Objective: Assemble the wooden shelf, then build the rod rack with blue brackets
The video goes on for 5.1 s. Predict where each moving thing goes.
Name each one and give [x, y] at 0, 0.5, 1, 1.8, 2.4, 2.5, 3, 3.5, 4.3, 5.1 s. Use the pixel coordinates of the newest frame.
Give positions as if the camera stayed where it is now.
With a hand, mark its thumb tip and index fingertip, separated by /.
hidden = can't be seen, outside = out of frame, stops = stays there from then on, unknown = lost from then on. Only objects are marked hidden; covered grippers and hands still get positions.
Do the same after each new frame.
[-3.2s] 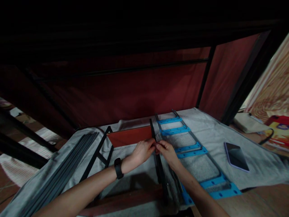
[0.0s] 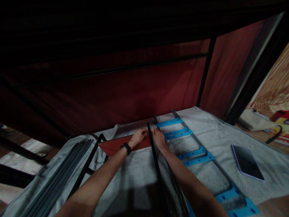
left hand: [147, 134]/[149, 135] [148, 134]/[149, 134] [148, 134]/[150, 135] [147, 134]/[148, 132] [147, 134]/[150, 127] stops

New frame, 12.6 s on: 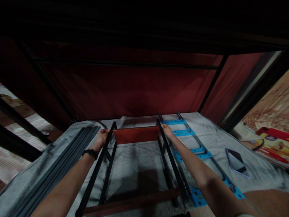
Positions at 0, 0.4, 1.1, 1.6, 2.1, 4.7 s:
two-tier wooden shelf with black metal frame: [136, 165] [136, 164] [137, 163] [137, 163] [136, 164] [135, 140]
left hand: [111, 130]/[110, 133] [111, 130]/[110, 132] [110, 130]/[110, 133] [110, 130]/[110, 133] [110, 130]/[110, 133] [89, 96]/[91, 98]
right hand: [162, 125]/[163, 128] [162, 125]/[163, 128] [162, 125]/[163, 128] [162, 126]/[162, 128] [162, 126]/[163, 129] [176, 95]/[172, 100]

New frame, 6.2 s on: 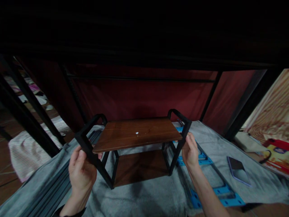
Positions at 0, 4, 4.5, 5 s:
left hand: [84, 151]/[87, 147] [102, 123]/[104, 124] [104, 123]/[104, 125] [109, 122]/[107, 126]

